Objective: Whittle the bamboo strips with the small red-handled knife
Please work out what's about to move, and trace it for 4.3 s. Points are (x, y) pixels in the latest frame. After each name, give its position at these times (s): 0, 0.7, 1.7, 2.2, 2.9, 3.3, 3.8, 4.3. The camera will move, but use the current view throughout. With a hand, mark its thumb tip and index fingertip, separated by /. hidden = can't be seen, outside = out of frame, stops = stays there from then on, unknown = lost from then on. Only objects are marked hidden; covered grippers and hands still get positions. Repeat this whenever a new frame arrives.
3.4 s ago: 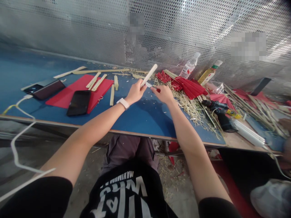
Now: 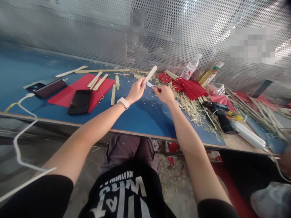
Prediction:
left hand: (148, 81)/(145, 85) (148, 87)/(144, 87) (147, 87)/(146, 85) (146, 86)/(144, 86) (147, 84)/(141, 87) (147, 83)/(141, 87) (145, 83)/(145, 85) (148, 88)/(145, 86)

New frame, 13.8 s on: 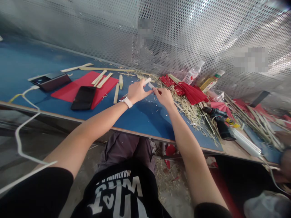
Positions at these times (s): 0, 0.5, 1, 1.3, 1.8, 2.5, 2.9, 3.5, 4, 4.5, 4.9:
flat pale bamboo strip: (145, 83) (145, 83) (145, 83) (144, 84) (146, 84) (144, 84) (153, 75) (149, 87) (155, 80) (158, 84) (158, 85)
small red-handled knife: (156, 90) (157, 90) (157, 90) (156, 89) (158, 88) (162, 88) (167, 92) (170, 86) (161, 89) (162, 87) (162, 87)
left hand: (152, 91)/(146, 84) (152, 91)/(147, 84) (152, 90)/(146, 87) (153, 89)/(146, 87) (152, 85)/(150, 87) (148, 87)/(152, 88) (145, 74)/(145, 82) (141, 74)/(140, 73) (148, 84)/(146, 89) (152, 89)/(149, 92) (152, 89)/(150, 93)
right hand: (153, 88)/(155, 97) (153, 88)/(155, 96) (153, 88)/(153, 96) (152, 86)/(153, 95) (155, 84)/(155, 94) (154, 86)/(155, 91) (163, 80)/(161, 86) (164, 83)/(163, 86) (158, 89)/(162, 93) (155, 87)/(156, 88) (158, 86)/(157, 89)

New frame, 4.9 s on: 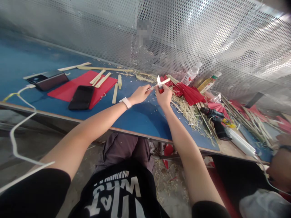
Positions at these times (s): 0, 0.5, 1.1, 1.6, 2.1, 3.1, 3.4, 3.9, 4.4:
flat pale bamboo strip: (156, 85) (155, 81) (154, 76) (157, 80) (149, 90) (140, 97) stops
small red-handled knife: (161, 87) (165, 87) (157, 90) (162, 87) (164, 88) (149, 96) (154, 102) (153, 112) (154, 112)
left hand: (151, 90)/(149, 93) (151, 86)/(150, 89) (150, 89)/(149, 88) (150, 88)/(150, 88) (144, 82)/(143, 81) (140, 74)/(141, 82) (142, 75)/(142, 80) (143, 74)/(143, 80) (144, 75)/(144, 81)
right hand: (156, 87)/(156, 89) (162, 86)/(161, 87) (154, 87)/(155, 95) (159, 82)/(157, 90) (156, 87)/(157, 89) (140, 98)/(147, 102) (147, 101)/(154, 107) (149, 111)/(156, 113) (149, 112)/(158, 114)

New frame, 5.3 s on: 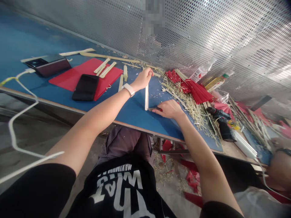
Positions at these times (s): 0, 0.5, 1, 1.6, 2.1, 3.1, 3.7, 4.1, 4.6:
small red-handled knife: (157, 109) (157, 108) (162, 104) (156, 111) (156, 109) stops
left hand: (152, 71)/(152, 76) (153, 70)/(153, 77) (155, 74)/(155, 82) stops
right hand: (151, 110)/(161, 112) (152, 109)/(161, 111) (156, 103)/(163, 107) (151, 111)/(161, 113) (151, 108)/(160, 111) (150, 109)/(159, 112) (152, 106)/(160, 110) (150, 109)/(160, 112) (150, 108)/(159, 111)

